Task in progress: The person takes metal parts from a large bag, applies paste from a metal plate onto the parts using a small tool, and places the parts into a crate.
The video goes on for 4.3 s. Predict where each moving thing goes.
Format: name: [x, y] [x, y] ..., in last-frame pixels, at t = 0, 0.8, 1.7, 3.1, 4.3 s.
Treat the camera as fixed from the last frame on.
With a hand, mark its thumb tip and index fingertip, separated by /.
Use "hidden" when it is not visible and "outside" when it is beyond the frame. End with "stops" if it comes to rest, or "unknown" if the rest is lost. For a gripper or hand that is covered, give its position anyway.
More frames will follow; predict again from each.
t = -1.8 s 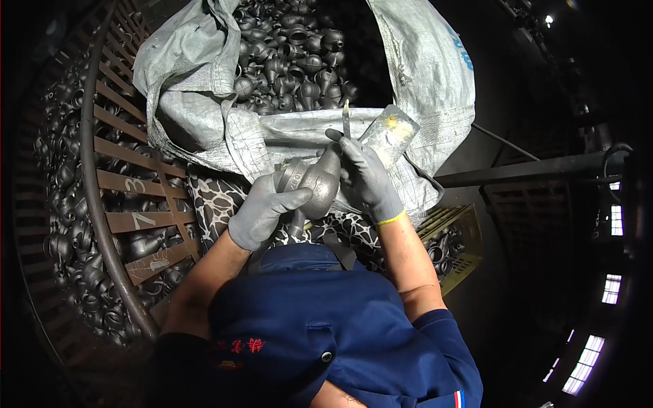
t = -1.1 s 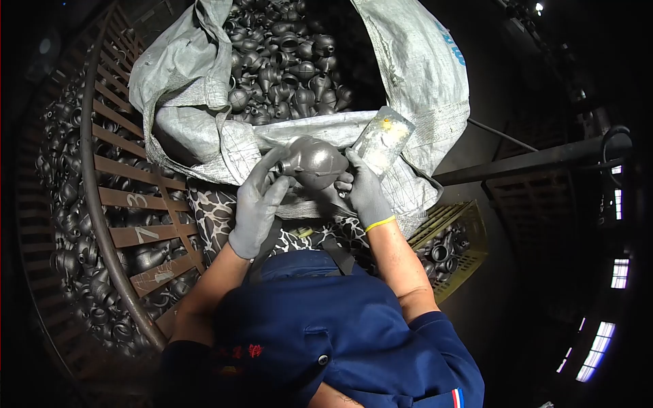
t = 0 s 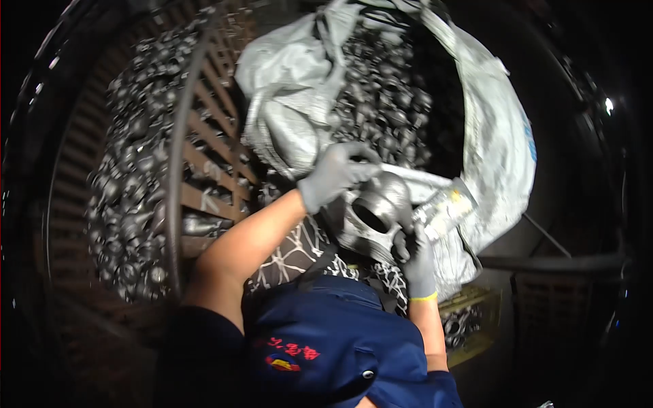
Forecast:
gray cast metal valve body: [381, 200] [81, 160] hidden hidden hidden
small thin metal spatula: [416, 230] [391, 215] [406, 203] hidden [457, 188]
left hand: [379, 169]/[378, 166] [65, 161]/[68, 155] [361, 176]/[361, 178] [368, 166]/[365, 166] [357, 177]/[366, 157]
right hand: [422, 220]/[402, 238] [385, 232]/[378, 222] [406, 215]/[397, 207] [386, 216]/[379, 210] [435, 198]/[432, 183]

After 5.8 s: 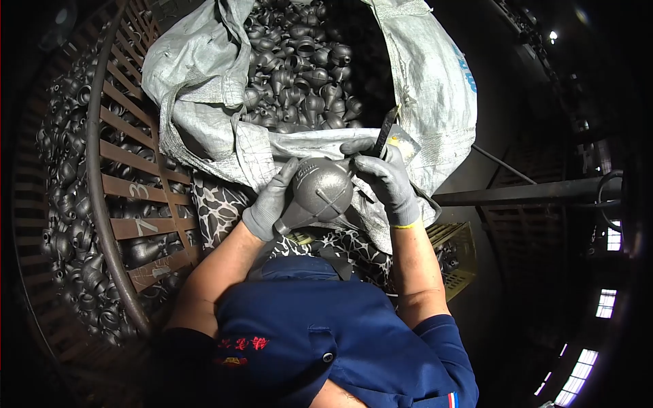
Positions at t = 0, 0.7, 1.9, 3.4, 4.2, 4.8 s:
gray cast metal valve body: [321, 190] [305, 166] [296, 166] [299, 156] [298, 156] [292, 152]
small thin metal spatula: [385, 134] [363, 178] [362, 176] [314, 183] [316, 195] [309, 178]
left hand: [297, 158]/[325, 159] [283, 166]/[288, 133] [269, 153]/[285, 147] [291, 183]/[299, 159] [289, 190]/[296, 168] [290, 183]/[296, 156]
right hand: [357, 161]/[347, 149] [338, 191]/[333, 176] [327, 187]/[329, 166] [334, 212]/[323, 184] [330, 202]/[315, 190] [330, 205]/[317, 179]

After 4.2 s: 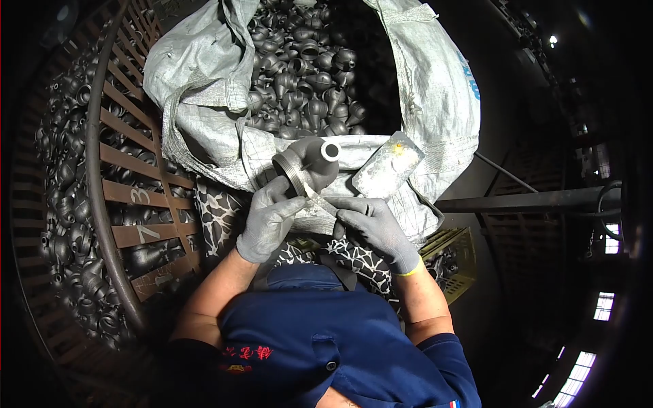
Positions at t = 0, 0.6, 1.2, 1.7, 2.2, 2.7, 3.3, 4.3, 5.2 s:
gray cast metal valve body: [309, 166] [304, 162] [304, 165] [305, 166] [306, 174] [321, 192] [320, 194] [322, 186] [321, 188]
small thin metal spatula: [326, 206] [320, 188] [322, 193] [326, 187] [341, 194] [359, 184] [366, 188] [391, 173] [391, 174]
left hand: [300, 201]/[306, 178] [302, 195]/[307, 166] [298, 191]/[303, 166] [299, 193]/[306, 168] [295, 180]/[301, 170] [316, 199]/[318, 192] [316, 191]/[318, 178] [305, 183]/[309, 164] [295, 180]/[292, 161]
right hand: [342, 213]/[325, 201] [341, 216]/[329, 190] [344, 215]/[329, 190] [343, 213]/[333, 188] [352, 215]/[344, 190] [338, 211]/[348, 170] [337, 200]/[339, 182] [354, 185]/[355, 172] [353, 186]/[354, 173]

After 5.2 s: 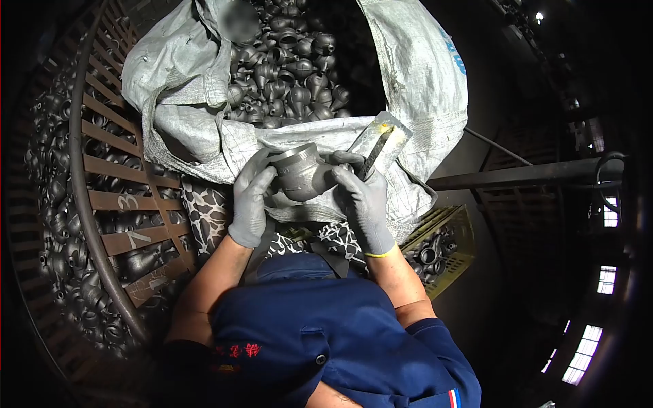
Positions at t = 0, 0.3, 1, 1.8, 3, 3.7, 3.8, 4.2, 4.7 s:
gray cast metal valve body: [302, 173] [306, 173] [302, 164] [312, 160] [317, 198] [280, 162] [278, 162] [276, 165] [276, 167]
small thin metal spatula: [374, 153] [376, 151] [369, 150] [369, 159] [370, 146] [325, 189] [320, 190] [316, 185] [314, 185]
left hand: [275, 168]/[272, 149] [278, 169]/[285, 157] [255, 165]/[261, 151] [274, 170]/[272, 136] [310, 193]/[316, 202] [283, 180]/[293, 163] [283, 180]/[294, 165] [281, 186]/[294, 175] [281, 188]/[294, 177]
right hand: [335, 169]/[335, 155] [342, 163]/[341, 149] [348, 165]/[342, 147] [355, 170]/[344, 155] [349, 163]/[333, 155] [342, 214]/[335, 189] [339, 215]/[332, 190] [338, 211]/[331, 185] [339, 212]/[327, 182]

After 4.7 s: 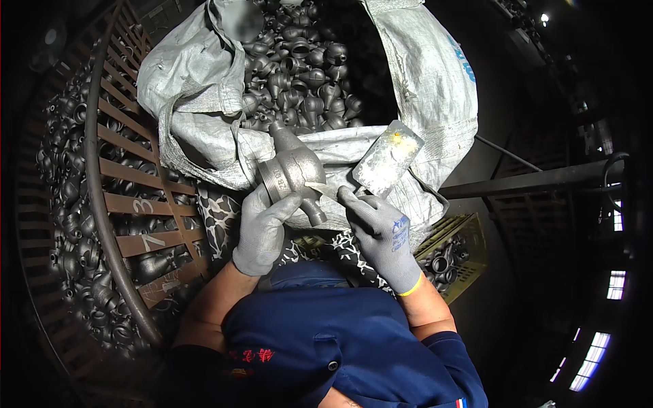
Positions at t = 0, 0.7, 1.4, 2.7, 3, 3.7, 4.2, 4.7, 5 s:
gray cast metal valve body: [293, 174] [295, 176] [307, 181] [131, 54] [33, 193] hidden hidden hidden hidden
small thin metal spatula: [330, 192] [331, 192] hidden [354, 189] [339, 196] [346, 198] [343, 188] [330, 184] [331, 184]
left hand: [298, 194]/[310, 184] [298, 196]/[310, 185] [312, 204]/[320, 190] [116, 51]/[130, 39] [34, 190]/[32, 181] [173, 35]/[181, 28] [282, 135]/[280, 134] [283, 145]/[276, 146] [277, 155]/[275, 154]
right hand: [353, 219]/[342, 189] [356, 216]/[346, 190] [322, 190]/[332, 153] [346, 208]/[337, 189] [345, 225]/[336, 201] [349, 213]/[343, 195] [346, 198]/[338, 187] [342, 196]/[333, 186] [343, 186]/[334, 178]

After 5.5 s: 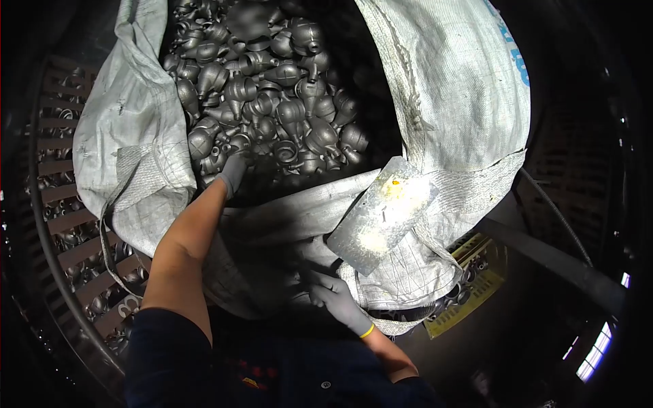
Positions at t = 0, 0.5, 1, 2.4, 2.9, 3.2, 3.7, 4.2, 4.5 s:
gray cast metal valve body: hidden [243, 260] [249, 335] [209, 371] [206, 368] [203, 355] [198, 357] [201, 358] [203, 351]
small thin metal spatula: [303, 268] [327, 288] [309, 327] [257, 374] [246, 364] [249, 366] [254, 360] [250, 358] [249, 356]
left hand: [252, 162]/[256, 158] [205, 260]/[215, 241] [234, 361]/[243, 335] [216, 387]/[210, 360] [213, 383]/[209, 357] [214, 373]/[208, 349] [212, 375]/[204, 353] [213, 376]/[209, 352] [217, 370]/[210, 346]
right hand: [311, 289]/[302, 272] [309, 308]/[305, 279] [282, 348]/[286, 312] [278, 380]/[258, 379] [275, 375]/[249, 373] [281, 382]/[260, 373] [279, 376]/[262, 362] [278, 373]/[258, 362] [270, 372]/[253, 356]

